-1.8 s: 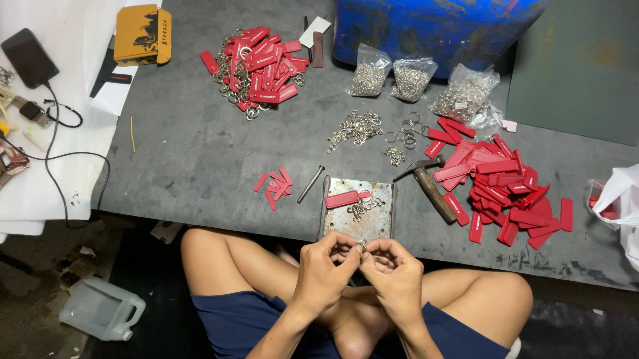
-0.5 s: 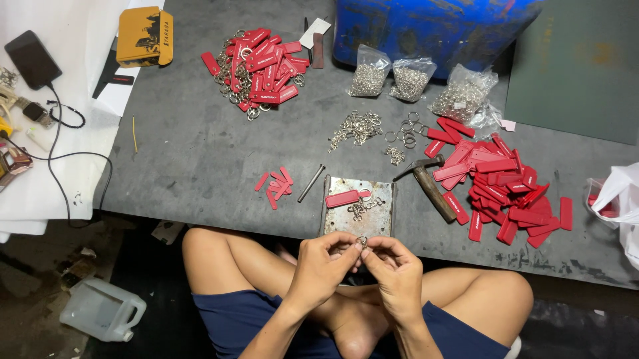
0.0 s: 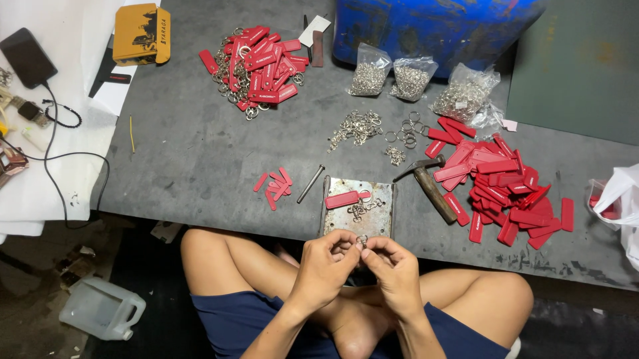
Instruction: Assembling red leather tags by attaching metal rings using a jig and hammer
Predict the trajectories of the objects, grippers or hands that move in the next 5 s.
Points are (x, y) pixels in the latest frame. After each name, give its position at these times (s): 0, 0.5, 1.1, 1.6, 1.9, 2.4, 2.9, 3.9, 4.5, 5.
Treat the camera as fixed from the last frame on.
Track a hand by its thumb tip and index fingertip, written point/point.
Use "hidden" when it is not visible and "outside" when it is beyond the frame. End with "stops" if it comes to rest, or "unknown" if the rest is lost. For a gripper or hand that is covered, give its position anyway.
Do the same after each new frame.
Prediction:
small metal keychain ring with clasp: (362, 241) (368, 246) (370, 252) (371, 254) (371, 256) (372, 256) (369, 259) (361, 258) (362, 256) (366, 260)
left hand: (358, 251)/(360, 247) (361, 256)/(364, 250) (364, 262)/(365, 260) (362, 262)/(365, 259) (362, 264)/(363, 261) (365, 264)/(364, 260) (362, 268)/(362, 264) (359, 270)/(361, 271) (361, 267)/(360, 268) (361, 267)/(364, 261)
right hand: (365, 256)/(363, 248) (368, 258)/(360, 254) (368, 262)/(365, 262) (371, 263)/(364, 266) (369, 269)/(362, 269) (370, 269)/(368, 269) (365, 275)/(364, 272) (370, 269)/(373, 262) (368, 268)/(370, 259) (375, 272)/(372, 262)

